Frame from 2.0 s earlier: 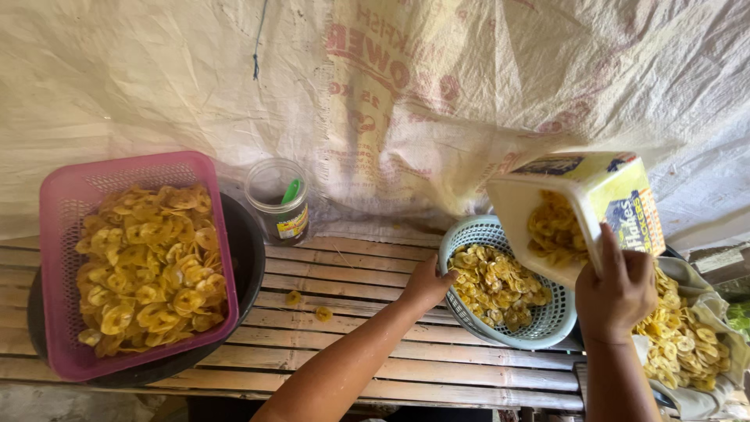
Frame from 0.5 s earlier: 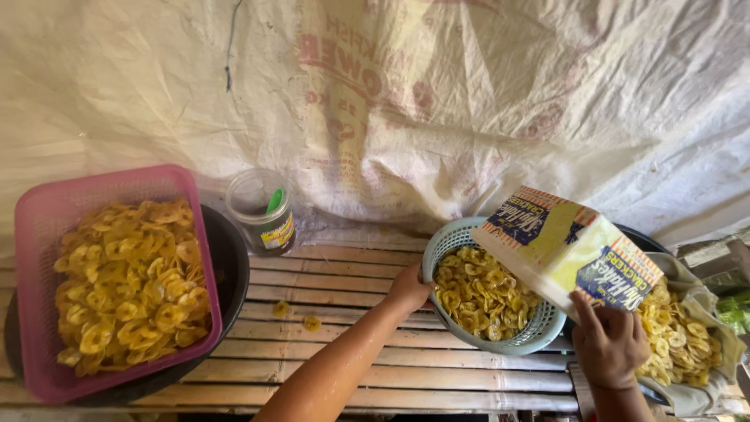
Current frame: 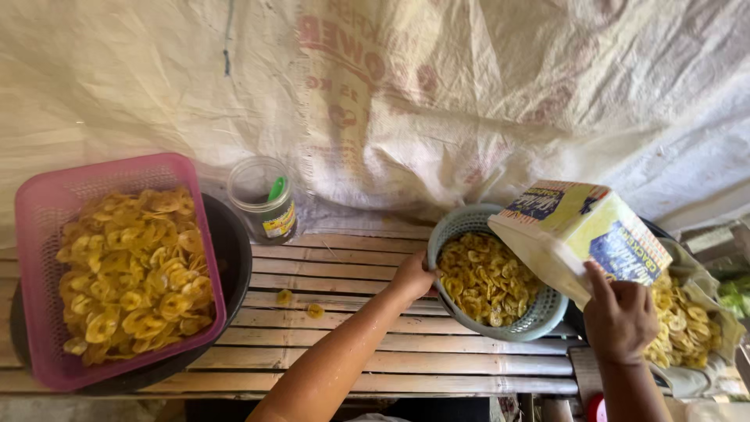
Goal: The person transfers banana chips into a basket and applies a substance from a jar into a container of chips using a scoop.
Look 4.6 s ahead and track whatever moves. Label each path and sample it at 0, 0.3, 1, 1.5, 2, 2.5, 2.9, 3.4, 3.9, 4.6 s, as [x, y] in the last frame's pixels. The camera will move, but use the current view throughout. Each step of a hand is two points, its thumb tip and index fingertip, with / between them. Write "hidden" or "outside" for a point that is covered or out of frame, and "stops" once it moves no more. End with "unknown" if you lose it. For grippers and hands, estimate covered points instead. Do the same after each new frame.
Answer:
white square cracker tub: [578, 240] [581, 232] [579, 249] [388, 238] [357, 273] [357, 275] stops
left hand: [441, 270]/[442, 261] [443, 268]/[440, 252] [443, 278]/[443, 264] [334, 255]/[327, 227] [309, 281]/[306, 263] [310, 284]/[305, 265] [306, 285]/[300, 266] stops
right hand: [606, 286]/[589, 269] [603, 289]/[589, 277] [612, 295]/[611, 285] [446, 260]/[456, 230] [629, 334]/[649, 336] [582, 276]/[597, 258] [634, 296]/[649, 289] [566, 254]/[576, 246] [571, 258]/[573, 255] [575, 306]/[566, 285]

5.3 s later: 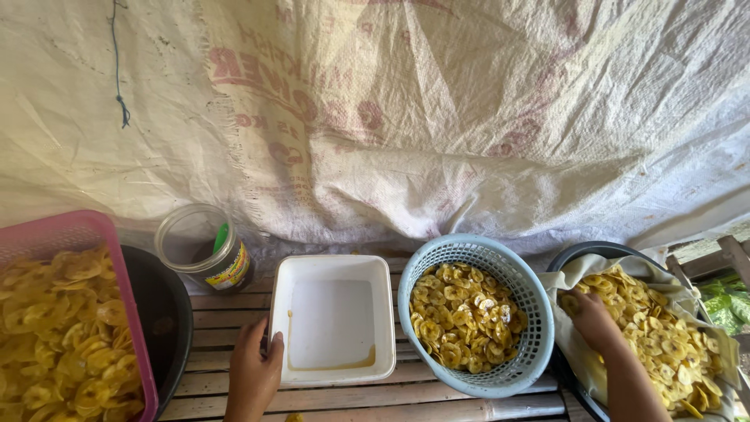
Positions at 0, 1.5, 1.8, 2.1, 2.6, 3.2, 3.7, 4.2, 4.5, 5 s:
white square cracker tub: [333, 319] [337, 319] [337, 323] [337, 316] [336, 317] [339, 318] [336, 313] [349, 316] [340, 330] [340, 330]
clear jar with yellow label: [205, 249] [205, 249] [205, 249] [205, 249] [205, 249] [205, 249] [205, 249] [205, 249] [205, 249] [223, 258]
handful of banana chips: hidden hidden hidden hidden hidden [598, 271] [653, 272] [415, 264] [346, 305] hidden
left hand: [279, 335]/[272, 316] [285, 335]/[277, 318] [284, 340]/[276, 321] [284, 336]/[273, 320] [283, 338]/[274, 320] [288, 333]/[277, 316] [286, 328]/[278, 312] [297, 330]/[276, 306] [179, 287]/[151, 256] [189, 231]/[190, 228]
right hand: [567, 304]/[565, 283] [564, 260]/[557, 251] [613, 284]/[642, 285] [587, 287]/[617, 286] [560, 296]/[591, 274] [570, 285]/[581, 265] [627, 270]/[636, 265] [398, 280]/[405, 248] [337, 297]/[345, 278] [274, 269]/[269, 255]

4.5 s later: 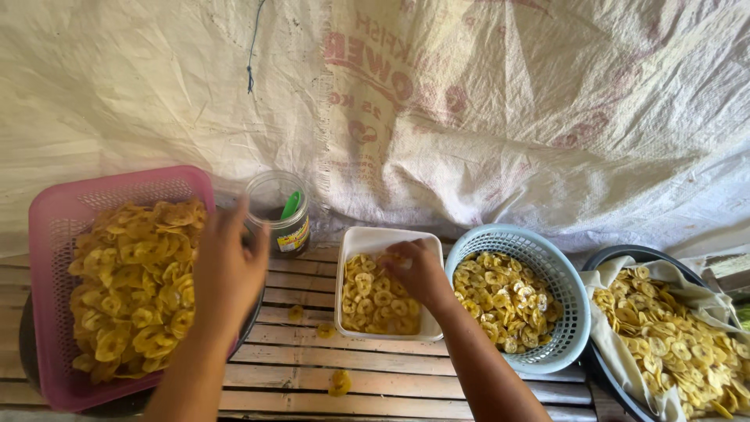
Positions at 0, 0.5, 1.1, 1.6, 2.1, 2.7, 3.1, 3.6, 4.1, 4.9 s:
clear jar with yellow label: [279, 213] [290, 219] [315, 239] [325, 232] [326, 230] [329, 232] [331, 233] stops
green plastic scoop: [291, 205] [291, 205] [324, 238] [335, 237] [363, 237] [412, 268] [344, 233] [329, 234] [372, 248] [345, 236]
left hand: [269, 229]/[249, 201] [263, 192]/[263, 190] [307, 218]/[309, 200] [313, 218]/[312, 202] [313, 210]/[311, 203] [313, 215]/[312, 208] [315, 217]/[314, 206] [316, 218]/[315, 204] stops
right hand: [385, 264]/[392, 248] [342, 226]/[337, 214] [330, 245]/[330, 235] [346, 233]/[345, 234] [405, 250]/[397, 251] [452, 295]/[444, 278] [379, 240]/[371, 234] [335, 229]/[333, 229] [418, 254]/[409, 254] [380, 239]/[372, 235]

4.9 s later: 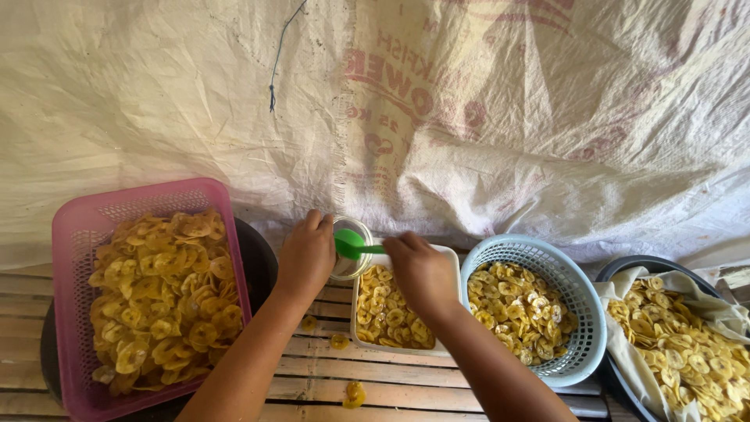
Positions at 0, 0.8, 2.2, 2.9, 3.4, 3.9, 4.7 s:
white square cracker tub: [403, 300] [403, 300] [403, 298] [399, 249] [404, 262] stops
clear jar with yellow label: [346, 249] [339, 244] [288, 228] stops
green plastic scoop: [357, 246] [391, 245] [272, 230] stops
left hand: [331, 233]/[330, 218] [323, 227]/[322, 212] [348, 277]/[331, 264] [352, 258]/[346, 253] [353, 272]/[348, 253] [352, 270]/[348, 257] [348, 274]/[345, 265]
right hand: [393, 249]/[386, 245] [439, 245]/[433, 245] [445, 318]/[461, 293] [454, 268]/[464, 231] [459, 280]/[467, 245] [457, 285]/[463, 251] [459, 293]/[462, 258]

